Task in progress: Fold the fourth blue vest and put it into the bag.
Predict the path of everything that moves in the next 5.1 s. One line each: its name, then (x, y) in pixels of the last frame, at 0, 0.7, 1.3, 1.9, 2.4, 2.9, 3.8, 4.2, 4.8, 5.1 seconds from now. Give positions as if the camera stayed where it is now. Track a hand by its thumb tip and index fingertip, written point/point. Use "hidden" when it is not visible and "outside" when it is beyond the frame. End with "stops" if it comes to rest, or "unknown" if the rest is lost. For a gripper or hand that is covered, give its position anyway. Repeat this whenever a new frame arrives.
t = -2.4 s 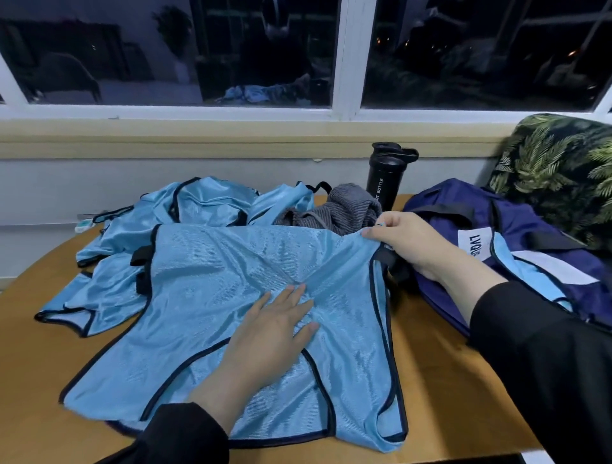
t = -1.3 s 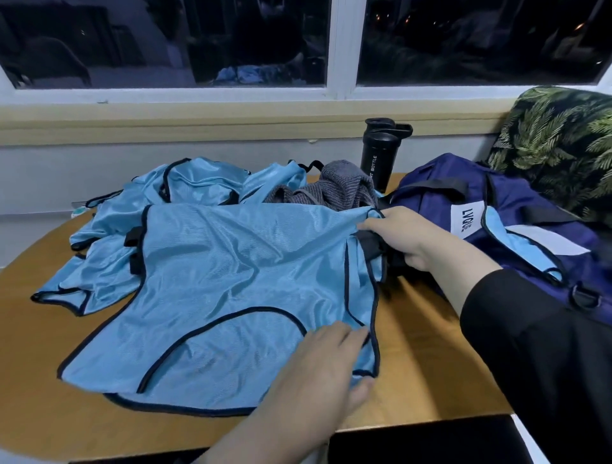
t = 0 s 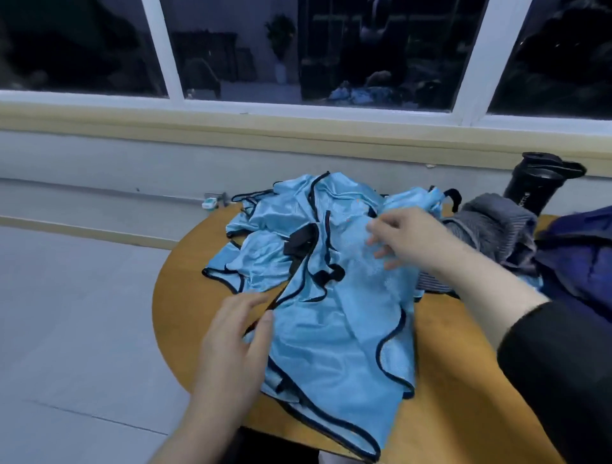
light blue vest with black trim: (344, 320) (374, 325) (372, 335) (367, 341) (369, 342) (412, 338) (405, 325) (394, 337) (396, 379) (410, 380)
left hand: (273, 309)/(278, 299) (323, 290)/(324, 284) (306, 291)/(305, 261) (287, 272)/(298, 253) (339, 277)/(319, 268) (364, 259)/(355, 246) (343, 330)/(354, 314) (342, 311)/(331, 319) (369, 316)/(356, 303) (361, 349)/(344, 334)
right hand: (368, 222)/(370, 240) (347, 367)/(352, 347) (387, 355)/(383, 338) (400, 341)/(396, 350) (398, 267)/(405, 281) (437, 253)/(427, 245) (459, 354)/(449, 341) (445, 387)/(447, 384) (421, 341)/(433, 334) (434, 325)/(447, 326)

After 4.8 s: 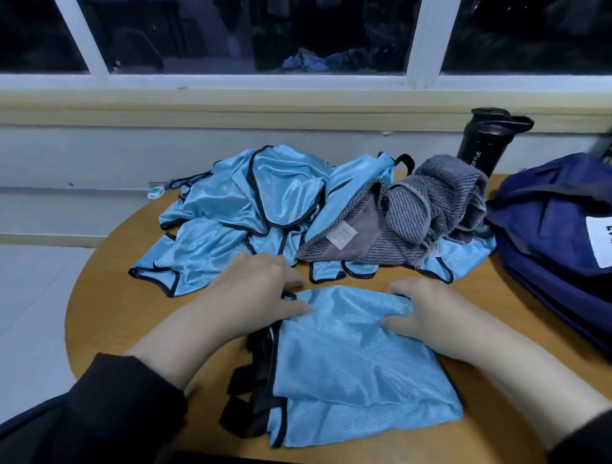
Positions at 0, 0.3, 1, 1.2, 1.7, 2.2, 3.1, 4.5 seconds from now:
light blue vest with black trim: (349, 365) (362, 366) (382, 329) (378, 336) (375, 339) (376, 334) (374, 314) (382, 269)
left hand: (316, 301)/(304, 287) (310, 338)/(290, 324) (334, 397)/(348, 357) (334, 350)/(335, 350) (324, 359)/(333, 331) (319, 353)/(329, 315) (342, 319)/(339, 292) (360, 305)/(360, 254)
right hand: (374, 320)/(386, 312) (385, 302)/(398, 302) (453, 390)/(448, 367) (446, 380)/(442, 371) (437, 415)/(406, 351) (422, 388)/(420, 361) (409, 297)/(422, 262) (380, 280)/(361, 254)

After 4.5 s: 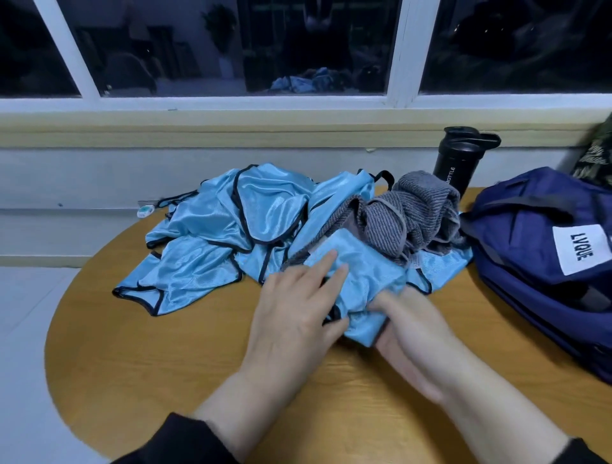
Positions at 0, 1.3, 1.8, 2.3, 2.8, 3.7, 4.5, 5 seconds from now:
light blue vest with black trim: (359, 282) (395, 287) outside outside outside outside outside outside
purple duffel bag: (553, 263) (553, 263) (553, 263) outside outside outside outside (558, 216)
left hand: (339, 318)/(338, 268) (388, 290)/(380, 268) outside outside outside outside outside (424, 225)/(417, 252)
right hand: (356, 293)/(338, 268) (391, 317)/(390, 281) outside outside outside outside outside (461, 248)/(437, 230)

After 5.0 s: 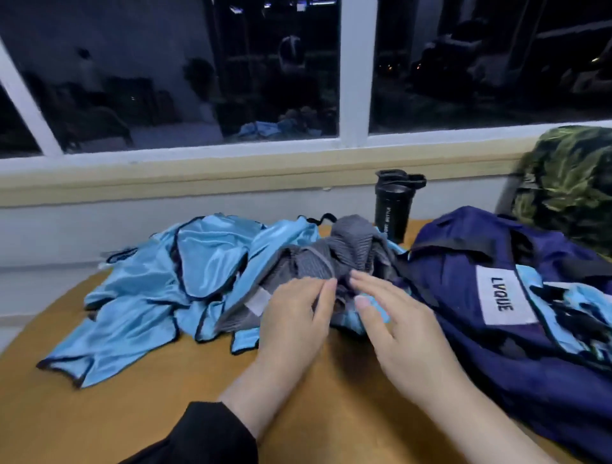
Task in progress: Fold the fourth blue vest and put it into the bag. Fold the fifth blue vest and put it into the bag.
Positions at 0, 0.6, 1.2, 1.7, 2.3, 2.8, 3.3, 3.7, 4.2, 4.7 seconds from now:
light blue vest with black trim: (212, 256) (212, 256) (212, 251) hidden hidden (205, 190) (177, 79) (205, 49) (221, 145) (205, 147)
left hand: (328, 278)/(327, 304) (195, 280)/(175, 259) (204, 274)/(218, 280) unknown
right hand: (358, 300)/(345, 280) (201, 301)/(196, 275) (216, 294)/(211, 288) unknown

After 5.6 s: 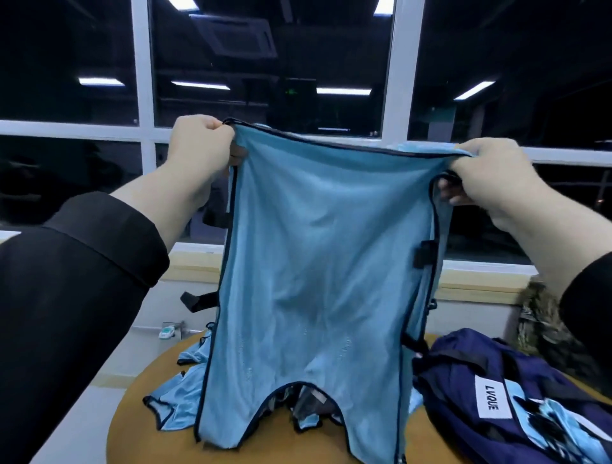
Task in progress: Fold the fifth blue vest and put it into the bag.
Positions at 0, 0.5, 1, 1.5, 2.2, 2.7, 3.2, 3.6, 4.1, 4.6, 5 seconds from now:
light blue vest with black trim: (320, 282) (336, 259) (324, 296) (321, 332) (317, 394) (317, 415) (320, 423) (321, 416) (339, 310) outside outside
left hand: (224, 135)/(238, 137) (202, 100)/(204, 114) (242, 143)/(243, 148) (259, 242)/(264, 244) (224, 436)/(232, 428) (228, 455)/outside (257, 350)/(266, 325) (256, 349)/(247, 350) (256, 275)/(259, 274) outside outside
right hand: (454, 169)/(433, 165) (511, 110)/(516, 126) (444, 152)/(444, 149) (392, 247)/(382, 247) (423, 454)/(413, 452) (413, 460)/outside (377, 372)/(378, 344) (395, 369)/(407, 371) (442, 297)/(432, 291) outside outside

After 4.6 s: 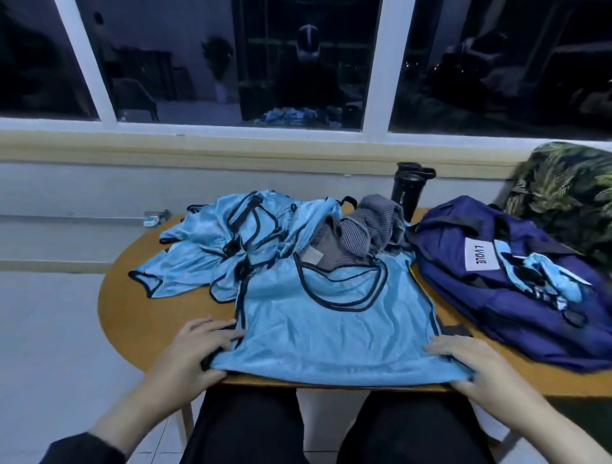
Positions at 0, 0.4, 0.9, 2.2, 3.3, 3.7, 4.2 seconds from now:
light blue vest with black trim: (337, 325) (336, 330) (334, 336) (331, 332) (348, 331) (365, 327) (392, 323)
left hand: (225, 371)/(229, 359) (237, 319)/(245, 330) (271, 286)/(259, 284) (270, 237)/(262, 233) (261, 251)/(259, 227) (264, 227)/(266, 212) (421, 223)/(405, 210)
right hand: (450, 391)/(421, 348) (434, 382)/(426, 357) (389, 286)/(383, 268) (316, 300)/(324, 268) (234, 385)/(244, 379) (301, 320)/(306, 341) (448, 343)/(440, 358)

